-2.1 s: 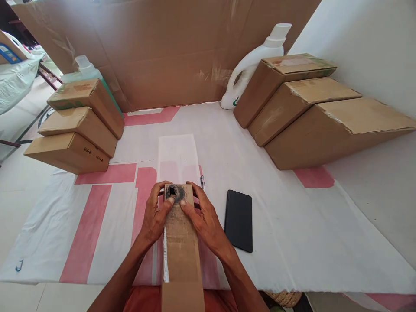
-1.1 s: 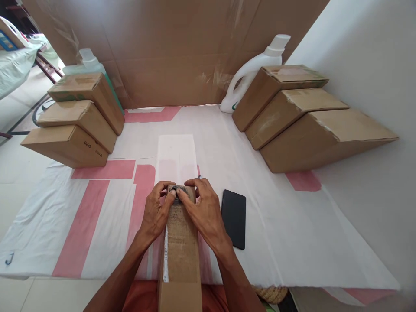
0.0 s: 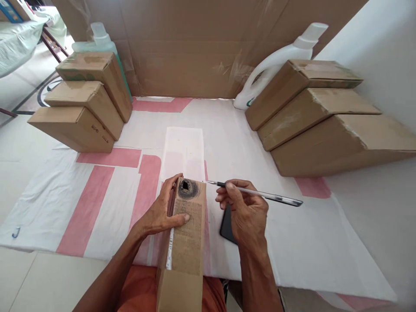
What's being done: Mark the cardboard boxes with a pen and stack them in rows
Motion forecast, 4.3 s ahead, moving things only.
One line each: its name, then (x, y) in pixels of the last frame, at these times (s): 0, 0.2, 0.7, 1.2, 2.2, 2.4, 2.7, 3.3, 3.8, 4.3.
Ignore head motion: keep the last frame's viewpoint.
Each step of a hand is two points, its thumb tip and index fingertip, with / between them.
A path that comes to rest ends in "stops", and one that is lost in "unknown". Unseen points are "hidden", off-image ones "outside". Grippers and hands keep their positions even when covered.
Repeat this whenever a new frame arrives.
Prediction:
long cardboard box with white label: (184, 243) (184, 244) (184, 245) (184, 249) (178, 266) (174, 273) (171, 273) (173, 264) (176, 260) (172, 281)
black and clear pen: (255, 193) (225, 195) (259, 179) (207, 177) (205, 184) stops
black smartphone: (228, 225) (228, 225) (228, 225) (228, 225) (241, 227) (203, 218) (201, 218) (236, 220) (230, 216) (233, 218)
left hand: (190, 217)/(181, 175) (189, 216)/(182, 176) (189, 216)/(182, 176) (188, 214)/(180, 176) (185, 219)/(177, 180) (184, 219)/(177, 180) (184, 221)/(177, 181) (181, 220)/(176, 180) (167, 208)/(167, 179) (146, 269)/(169, 223)
right hand: (222, 184)/(222, 187) (197, 190)/(197, 191) (227, 172)/(227, 177) (206, 192)/(209, 193) (254, 215)/(221, 207) (217, 202)/(190, 202) (208, 202)/(184, 201) (241, 208)/(234, 211) (236, 214)/(236, 211) (179, 294)/(198, 228)

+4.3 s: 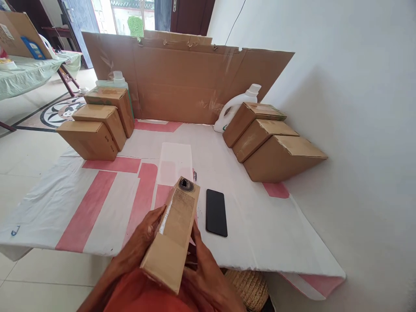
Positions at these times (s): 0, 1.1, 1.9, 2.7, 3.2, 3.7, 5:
long cardboard box with white label: (172, 236) (239, 163) (302, 177) (298, 175) stops
flat cardboard box with printed text: (89, 140) (89, 140) (89, 140) (112, 146) (169, 175) (168, 184) (174, 222)
left hand: (153, 228)/(168, 206) (212, 189)/(199, 168) (280, 188)/(265, 174) unknown
right hand: (176, 264)/(191, 214) (231, 190)/(231, 182) unknown

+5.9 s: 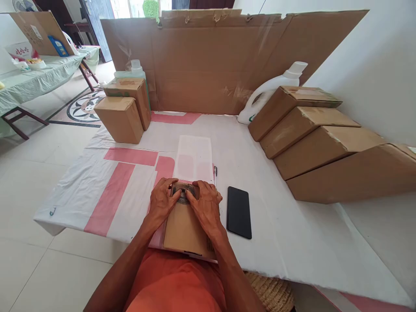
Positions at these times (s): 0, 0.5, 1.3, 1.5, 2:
black and clear pen: (215, 174) (215, 174) (203, 192) (203, 193) (202, 172)
left hand: (178, 191)/(179, 181) (183, 198)/(174, 182) (186, 215)/(173, 182) stops
right hand: (190, 190)/(192, 186) (213, 189)/(216, 192) (184, 189)/(184, 190) (184, 192)/(184, 196) (187, 176)/(189, 180)

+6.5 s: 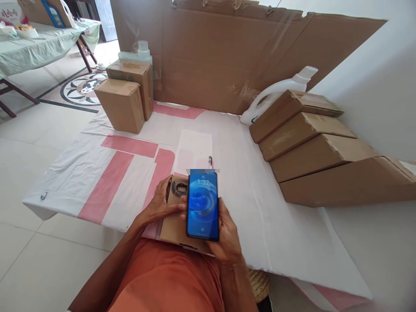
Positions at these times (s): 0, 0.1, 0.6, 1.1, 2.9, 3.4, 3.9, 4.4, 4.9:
flat cardboard box with printed text: (182, 217) (189, 214) (191, 214) (193, 214) (400, 217) (386, 214) (369, 210) (350, 206) (350, 206)
small taped cardboard box: (121, 106) (121, 106) (121, 106) (121, 106) (121, 106) (121, 106) (145, 118) (170, 162) (164, 170)
black smartphone: (203, 205) (223, 205) (237, 208) (236, 208) (239, 203) stops
left hand: (183, 206)/(173, 175) (184, 206)/(173, 175) (184, 205)/(172, 175) (163, 203)/(158, 182) (348, 244)/(309, 202) (111, 95)/(96, 97) (137, 131)/(139, 128) (154, 181)/(159, 171) (135, 187)/(146, 178)
right hand: (216, 195)/(194, 195) (237, 195)/(213, 195) (245, 202)/(244, 215) (236, 221)/(238, 212) unknown

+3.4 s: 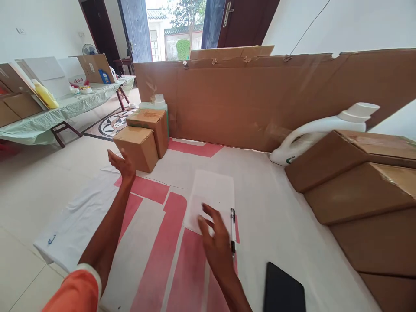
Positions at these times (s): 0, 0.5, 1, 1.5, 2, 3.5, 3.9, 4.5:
small taped cardboard box: (138, 148) (157, 160) (176, 221) (169, 229) (181, 246) (197, 300) outside (217, 302)
left hand: (123, 146)/(113, 145) (143, 180)/(148, 172) (149, 256)/(161, 232) (130, 253)/(148, 235) outside/(154, 265) (162, 234)/(164, 241) unknown
right hand: (200, 216)/(201, 204) (162, 181)/(172, 170) (200, 284)/(211, 253) (184, 310)/(188, 266) (221, 276)/(215, 246) outside/(249, 306) outside (267, 288)/(250, 267)

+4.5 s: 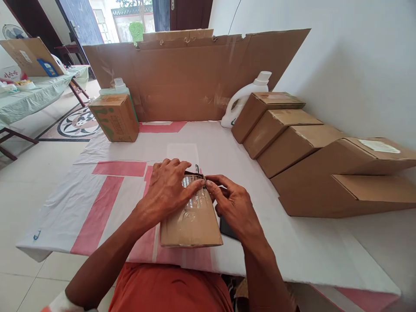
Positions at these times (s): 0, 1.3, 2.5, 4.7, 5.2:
small taped cardboard box: (190, 212) (183, 220) (188, 224) (183, 263) (185, 266)
black and clear pen: (197, 169) (199, 176) (247, 186) (195, 195) (195, 195)
black smartphone: (228, 227) (228, 227) (228, 227) hidden (277, 273)
left hand: (200, 178)/(193, 169) (196, 184)/(200, 182) (212, 220)/(195, 186) (210, 269)/(191, 218) (209, 262)/(194, 216)
right hand: (207, 179)/(203, 180) (200, 187)/(201, 188) (209, 183)/(206, 186) unknown

